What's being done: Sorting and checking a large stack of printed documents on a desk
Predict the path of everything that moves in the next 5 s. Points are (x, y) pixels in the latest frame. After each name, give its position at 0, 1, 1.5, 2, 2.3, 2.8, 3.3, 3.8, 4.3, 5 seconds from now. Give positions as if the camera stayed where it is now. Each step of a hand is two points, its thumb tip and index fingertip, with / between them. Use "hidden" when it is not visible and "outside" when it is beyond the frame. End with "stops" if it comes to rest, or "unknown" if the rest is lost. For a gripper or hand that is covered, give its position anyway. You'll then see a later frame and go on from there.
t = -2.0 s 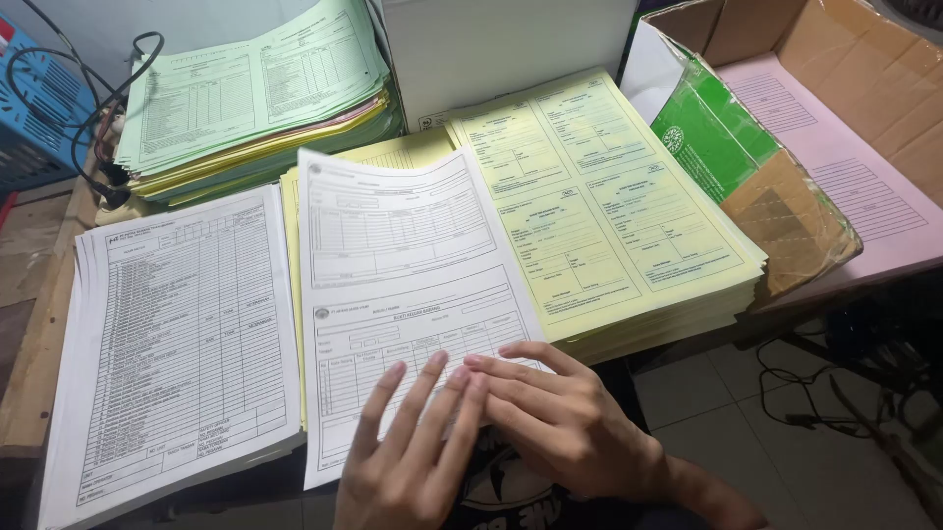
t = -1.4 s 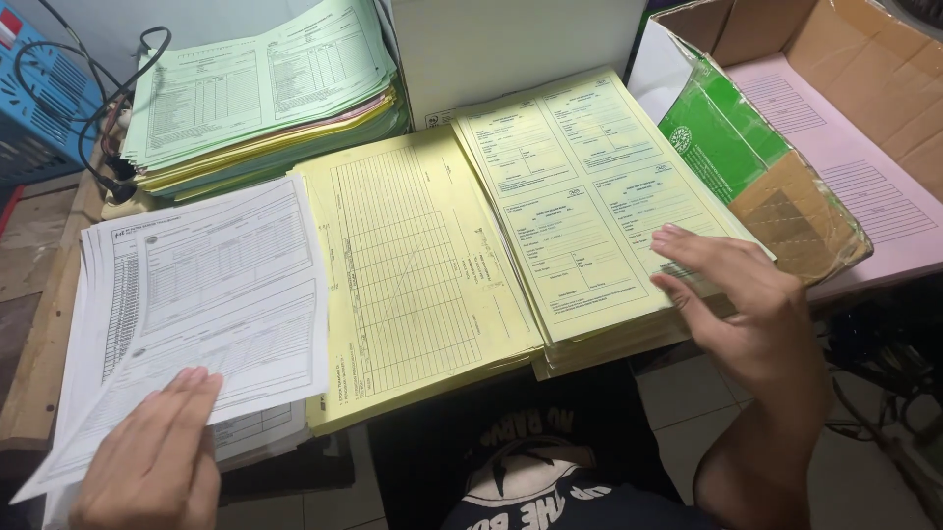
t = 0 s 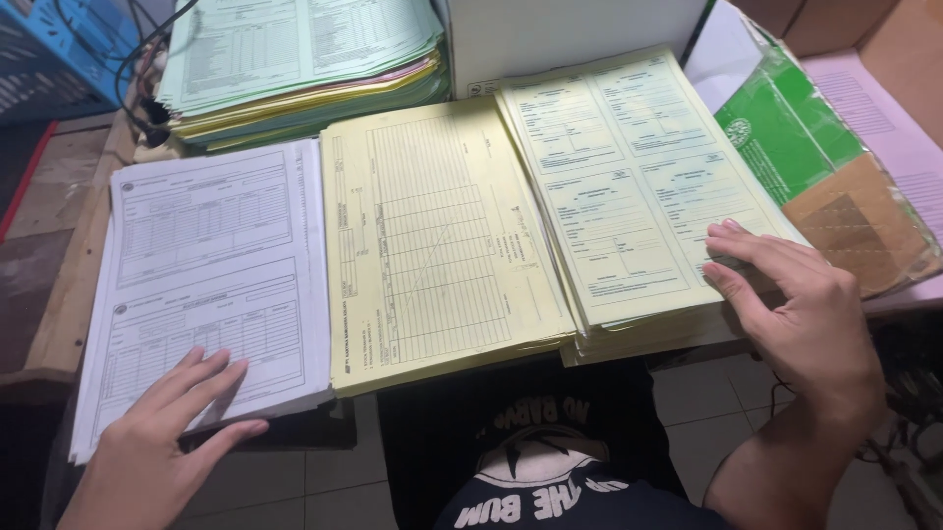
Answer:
white sheet with two printed forms: (203, 294) (207, 276) stops
yellow sheet with four printed slips: (641, 180) (647, 177) (649, 177) (589, 207) (497, 256) (407, 275) (434, 232) (439, 227) stops
left hand: (255, 436)/(243, 364) (219, 431)/(231, 371) (215, 432)/(226, 369) (218, 434)/(227, 374) stops
right hand: (709, 269)/(705, 243) (730, 302)/(716, 262) (762, 272)/(751, 251) (587, 325)/(559, 322) (505, 393)/(478, 378) (481, 396)/(462, 382) (495, 342)/(472, 332) (500, 336)/(479, 330) (474, 354)/(476, 333) (556, 379)/(542, 347)

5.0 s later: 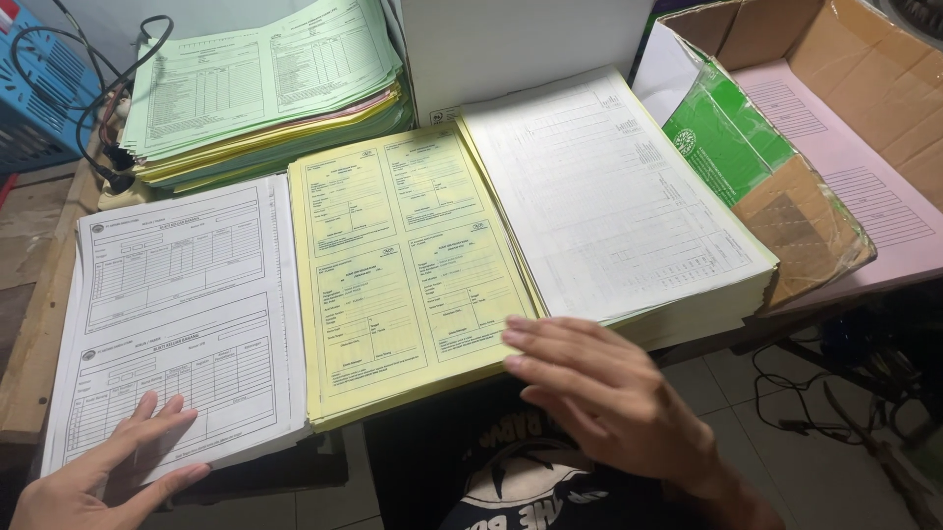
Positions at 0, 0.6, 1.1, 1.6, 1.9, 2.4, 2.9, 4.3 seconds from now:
white sheet with faint print: (607, 196) (607, 196) (595, 200) (601, 210) (605, 213) (607, 215) (571, 220) (154, 334)
left hand: (200, 481)/(198, 418) (197, 484)/(196, 422) (194, 485)/(196, 424) (196, 485)/(195, 423) (198, 482)/(196, 421) (195, 486)/(196, 425) (309, 431)/(282, 391) (124, 451)/(151, 412)
right hand: (525, 392)/(507, 362) (686, 311)/(669, 272) (705, 293)/(680, 288) (720, 274)/(703, 282) (722, 269)/(715, 288) (774, 289)/(726, 247) (608, 321)/(591, 316) (667, 300)/(660, 261)

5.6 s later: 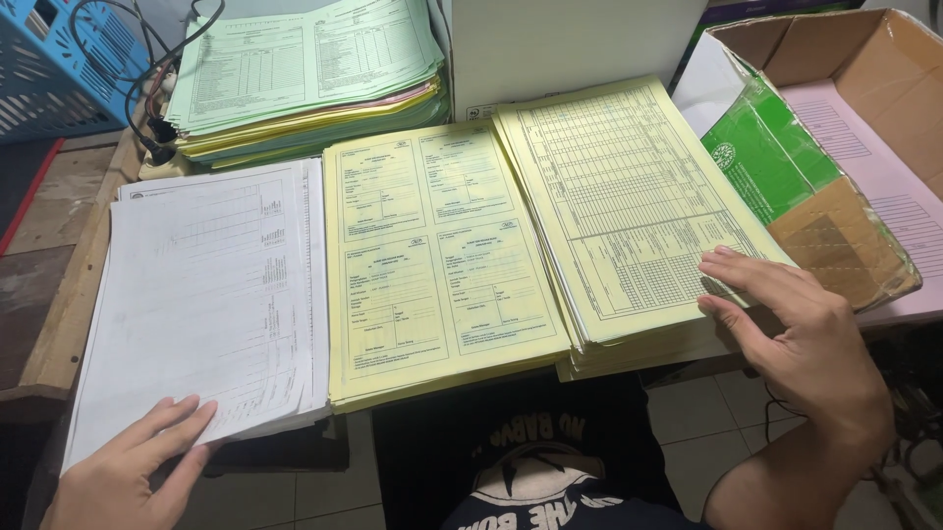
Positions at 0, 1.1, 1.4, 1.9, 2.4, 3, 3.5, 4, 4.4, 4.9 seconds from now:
yellow sheet with dense table: (634, 203) (634, 203) (634, 203) (632, 204) (644, 203) (646, 210) (645, 214) (580, 211) (450, 282) (426, 271)
left hand: (204, 447)/(214, 405) (233, 449)/(225, 388) (235, 447)/(228, 389) (226, 453)/(230, 384) (173, 475)/(208, 430) (178, 457)/(185, 409) (185, 453)/(177, 386) stops
right hand: (703, 307)/(698, 267) (707, 309)/(700, 265) (709, 302)/(703, 263) (717, 322)/(695, 282) (735, 303)/(721, 294) (738, 307)/(726, 300) (751, 300)/(735, 278) (654, 307)/(636, 307) (491, 388)/(468, 371) (476, 396)/(455, 384)

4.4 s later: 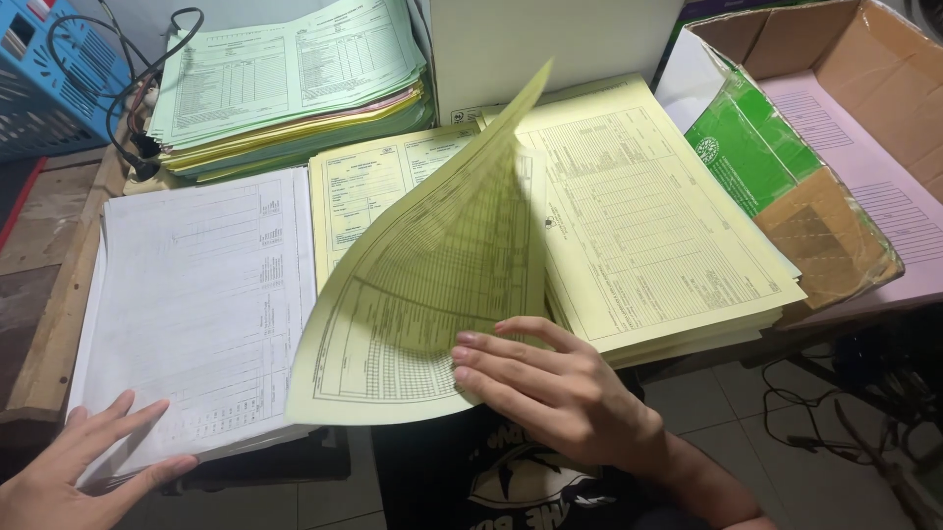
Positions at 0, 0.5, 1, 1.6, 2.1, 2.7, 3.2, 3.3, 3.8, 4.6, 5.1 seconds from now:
yellow sheet with dense table: (435, 287) (411, 278) (423, 257) stops
right hand: (479, 392)/(456, 376) (466, 401)/(444, 390) (496, 353)/(463, 350) (487, 356)/(454, 353) (455, 380)/(455, 355) (471, 409)/(462, 379) (681, 301)/(676, 262) (705, 302)/(699, 262) (749, 324)/(698, 294) (754, 272)/(734, 277) (752, 271)/(732, 273)

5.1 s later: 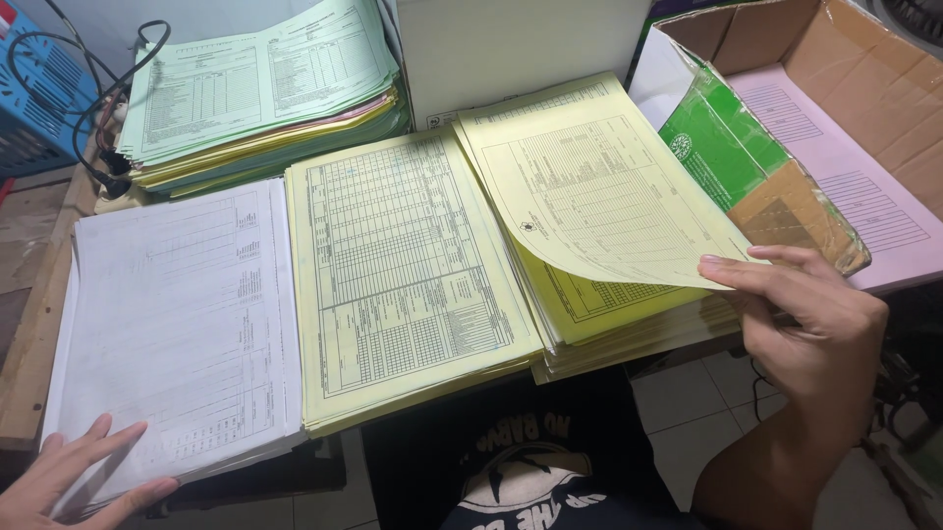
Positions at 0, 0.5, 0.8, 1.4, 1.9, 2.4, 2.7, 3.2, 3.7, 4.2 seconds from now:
yellow form with black emblem: (607, 203) (607, 201) (606, 202) (604, 205) (603, 205) (601, 205) (590, 203) (467, 247) (396, 290) (401, 265)
right hand: (732, 264)/(713, 267) (751, 270)/(709, 267) (751, 273)/(709, 267) (725, 272)/(704, 269) (728, 271)/(701, 268) (721, 273)/(698, 270) (700, 279)/(676, 270) (559, 346)/(524, 348) (478, 381)/(443, 374) (473, 346)/(439, 344)

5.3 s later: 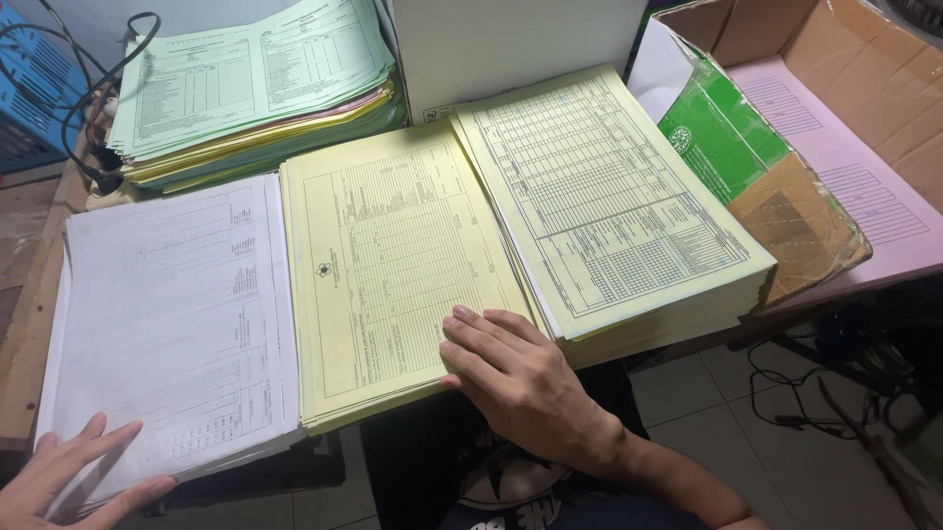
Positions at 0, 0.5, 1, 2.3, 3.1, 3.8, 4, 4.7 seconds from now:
pale yellow-green sheet with dense table: (603, 194) (603, 194) (603, 194) (610, 209) (574, 226) (258, 318) (348, 283) (450, 257)
left hand: (162, 492)/(135, 421) (159, 497)/(134, 425) (167, 497)/(136, 421) (171, 487)/(128, 417) (570, 350)/(580, 318) (190, 445)/(227, 385) (269, 422)/(312, 362) (488, 403)/(468, 337)
right hand: (438, 374)/(442, 352) (438, 374)/(444, 357) (506, 371)/(499, 343) (735, 277)/(718, 293) (621, 377)/(582, 349) (695, 308)/(684, 279) (689, 317)/(676, 285) (692, 309)/(667, 285)

